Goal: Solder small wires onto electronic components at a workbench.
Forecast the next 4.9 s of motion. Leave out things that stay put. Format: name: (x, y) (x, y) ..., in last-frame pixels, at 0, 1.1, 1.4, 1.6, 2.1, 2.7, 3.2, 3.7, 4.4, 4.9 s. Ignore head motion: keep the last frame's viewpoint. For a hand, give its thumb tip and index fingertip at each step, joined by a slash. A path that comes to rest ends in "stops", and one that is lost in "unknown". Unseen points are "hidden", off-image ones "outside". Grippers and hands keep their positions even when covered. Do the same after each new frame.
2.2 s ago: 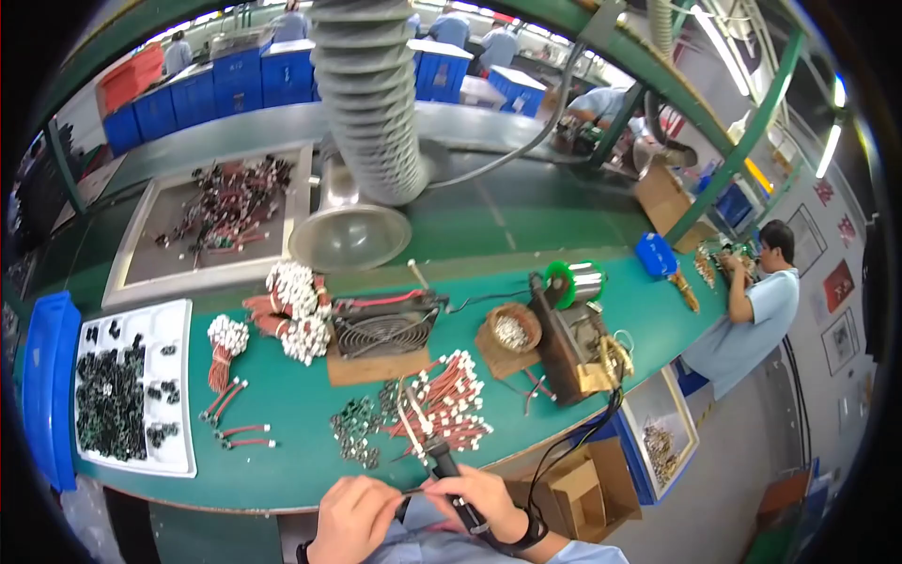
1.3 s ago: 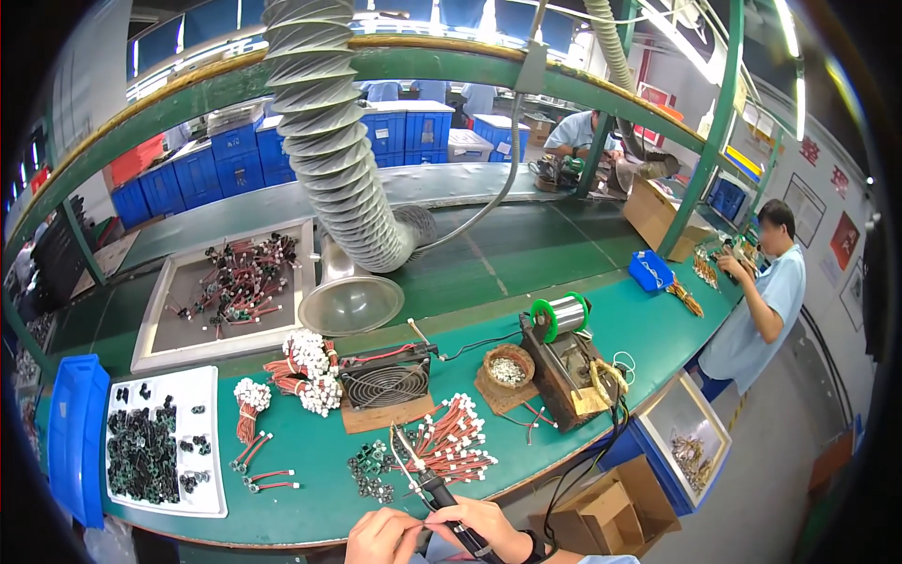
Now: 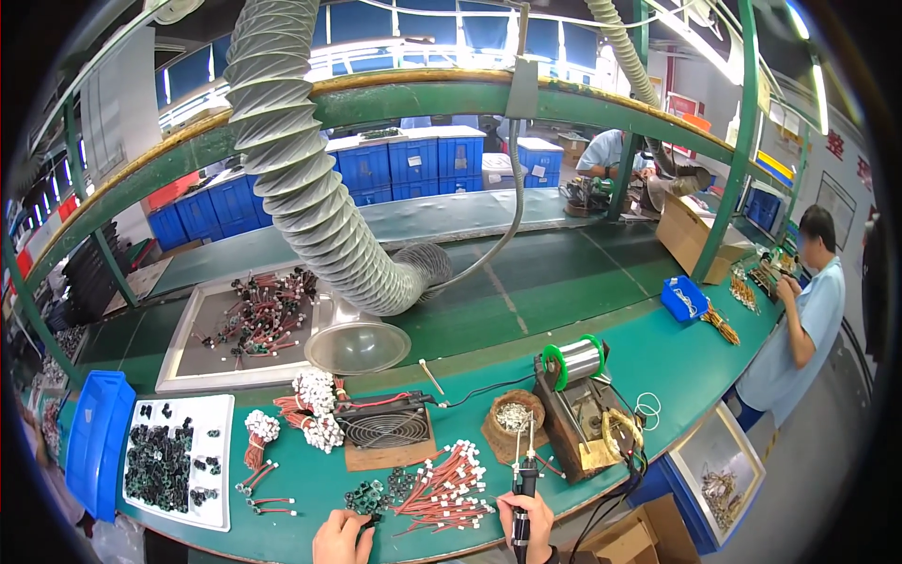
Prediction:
soldering iron with black handle: (526, 486) (528, 488) (518, 519) (461, 526) (453, 536) (456, 525) (448, 520) (419, 527) stops
small green circuit board: (371, 520) (381, 541) (385, 547) (387, 553) (380, 555) (388, 544) (403, 559) stops
red and black wire with white plug: hidden hidden hidden hidden outside (425, 554) (414, 558) (402, 562) stops
left hand: (369, 532)/(367, 520) outside (383, 552)/(385, 536) (386, 563)/(388, 539) (389, 563)/(384, 550) (398, 551)/(392, 530) (395, 560)/(400, 545) (382, 558)/(397, 549) stops
right hand: (505, 505)/(513, 498) (504, 502)/(513, 498) (487, 546)/(508, 538) outside/(452, 553) outside/(441, 558) (433, 560)/(450, 541) (431, 561)/(449, 539) outside/(411, 549) stops

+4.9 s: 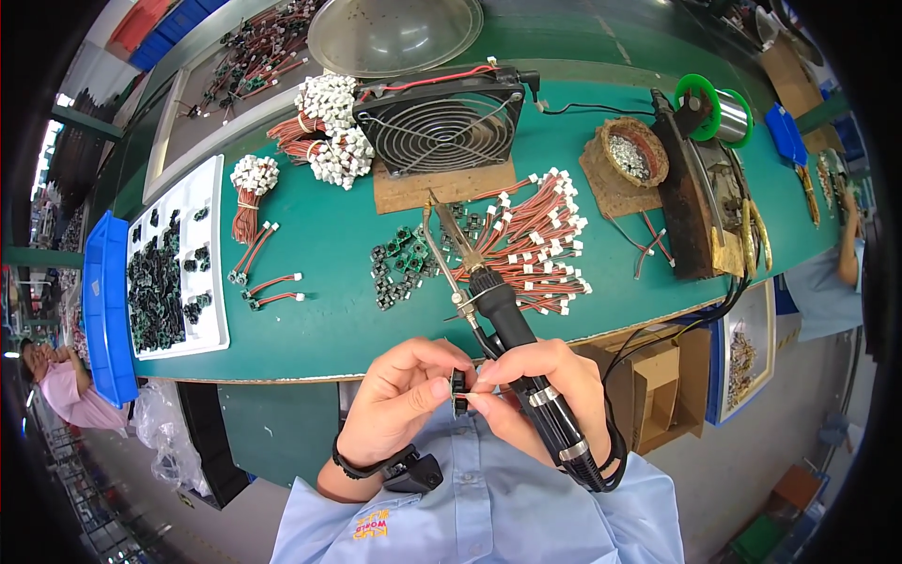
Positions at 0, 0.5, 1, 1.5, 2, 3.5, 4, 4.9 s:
soldering iron with black handle: (506, 320) (507, 323) (511, 320) (596, 303) (552, 404) (533, 410) (532, 412) (666, 292)
small green circuit board: (458, 391) (461, 395) (463, 404) (460, 390) (435, 328) (434, 330) (438, 332) (437, 363)
red and black wire with white plug: (476, 395) (480, 397) (486, 399) (518, 363) (468, 295) (467, 295) (468, 299) (497, 336)
left hand: (441, 388)/(457, 366) (444, 395)/(457, 370) (448, 402)/(452, 382) (447, 386)/(435, 370) (428, 328)/(413, 323) (434, 330)/(419, 328) (437, 334)/(419, 330) (425, 351)/(414, 347)
right hand: (473, 402)/(494, 371) (475, 404)/(493, 373) (483, 404)/(504, 368) (527, 397)/(573, 328) (534, 458)/(574, 413) (519, 444)/(542, 423) (517, 455)/(545, 425) (654, 329)/(675, 311)

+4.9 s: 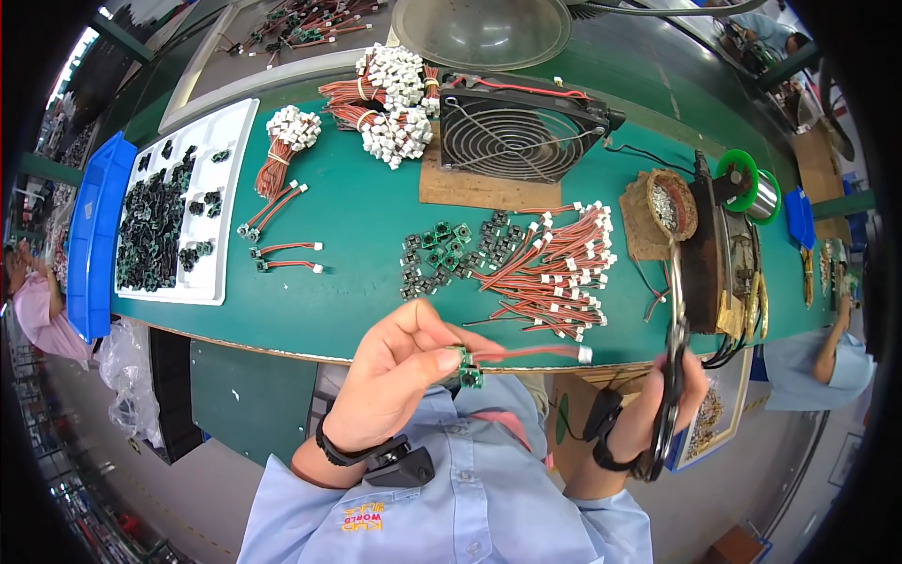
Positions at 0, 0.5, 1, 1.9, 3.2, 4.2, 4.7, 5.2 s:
soldering iron with black handle: (675, 338) (545, 436) (541, 434) (543, 433) (575, 430) (549, 433) stops
small green circuit board: (467, 367) (465, 348) stops
red and black wire with white plug: (531, 351) (509, 322) stops
right hand: (657, 369)/(679, 357) (519, 476)/(551, 455) (518, 474)/(548, 455) (518, 480)/(555, 449) (561, 473)/(597, 433) (527, 478)/(559, 446) (527, 486)/(561, 446) (523, 479)/(556, 449)

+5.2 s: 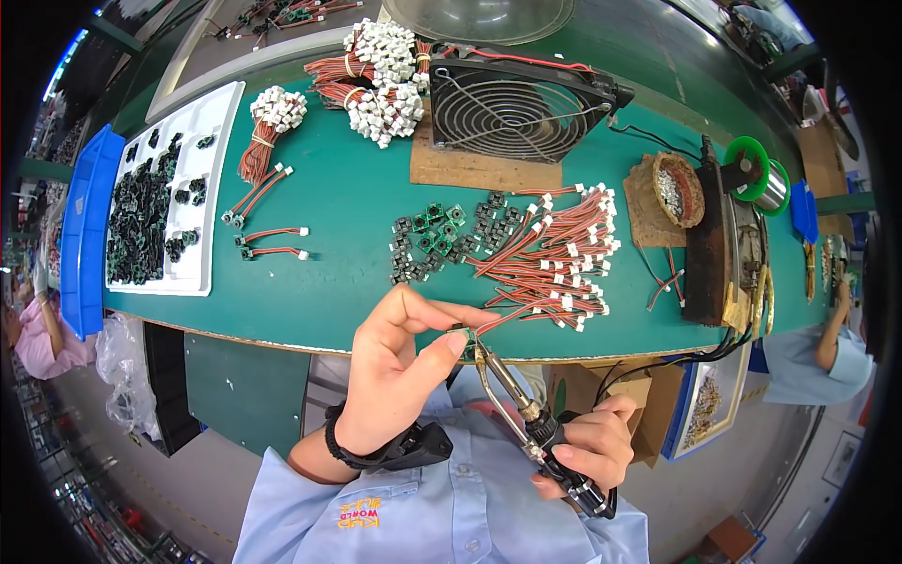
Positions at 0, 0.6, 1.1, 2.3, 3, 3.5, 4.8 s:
soldering iron with black handle: (543, 430) (694, 315) (654, 367) (537, 434) (529, 430) (666, 351) (675, 348)
small green circuit board: (464, 343) (465, 359) (446, 333) (431, 337) (431, 340) (434, 347) (395, 163)
red and black wire with white plug: (512, 314) (528, 334) (498, 298) (485, 311) (478, 311) (488, 318) (438, 157)
left hand: (462, 339)/(446, 326) (455, 345)/(444, 340) (429, 323)/(418, 322) (427, 334)/(418, 323) (433, 338)/(421, 324) (432, 341)/(421, 330) (362, 160)/(365, 153)
right hand: (520, 477)/(554, 448) (673, 306)/(708, 290) (620, 404)/(653, 387) (516, 486)/(550, 448) (509, 489)/(540, 444) (620, 385)/(664, 348) (652, 375)/(686, 351)

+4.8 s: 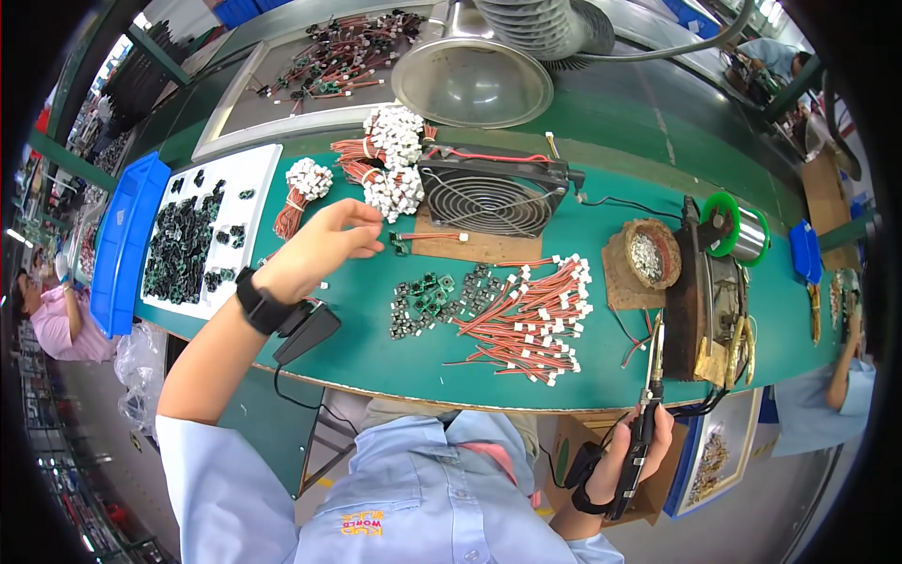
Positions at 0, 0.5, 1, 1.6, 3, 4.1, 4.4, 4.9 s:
soldering iron with black handle: (650, 402) (580, 394) (481, 396) (552, 377) (527, 370) (513, 375) stops
small green circuit board: hidden hidden hidden (406, 331) (452, 414) stops
red and black wire with white plug: (486, 362) (481, 365) (449, 408) (510, 399) (471, 417) (457, 426) stops
small green circuit board: hidden hidden hidden (431, 331) (432, 358) stops
left hand: (376, 230)/(380, 223) (442, 369)/(440, 357) (437, 401)/(436, 414) (407, 343)/(397, 332) (441, 411)/(449, 392) (434, 413)/(451, 393) (436, 413)/(454, 395) (439, 411)/(458, 395)
right hand: (626, 427)/(661, 404) (548, 421)/(559, 419) (461, 426)/(449, 421) (507, 400)/(522, 396) (470, 419)/(509, 393) (460, 425)/(493, 404) (451, 432)/(490, 404) (457, 428)/(492, 404)

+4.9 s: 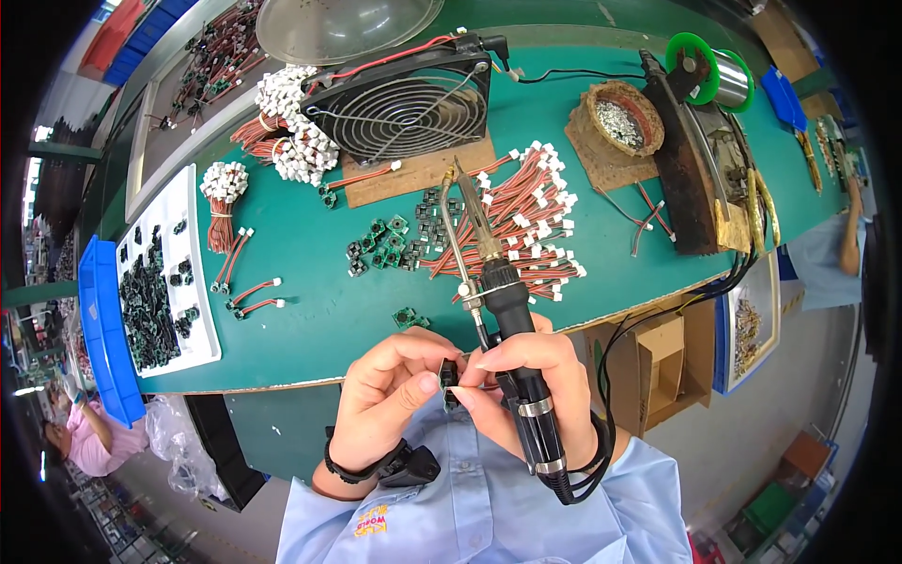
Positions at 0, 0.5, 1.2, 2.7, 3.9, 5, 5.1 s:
soldering iron with black handle: (509, 310) (509, 309) (509, 309) (535, 288) (520, 397) stops
small green circuit board: (448, 382) (449, 381) (452, 379) (462, 391) (407, 325) stops
red and black wire with white plug: (464, 388) (464, 387) (469, 384) (484, 378) (438, 292) stops
left hand: (432, 381)/(448, 356) (432, 383)/(447, 357) (437, 381)/(449, 356) (453, 395)/(451, 374) (411, 333)/(391, 324) stops
right hand: (461, 393)/(485, 358) (461, 385)/(493, 357) (463, 386)/(496, 353) (483, 387)/(509, 340) (517, 438)/(522, 408) (515, 445)/(530, 407) (520, 438)/(528, 409)

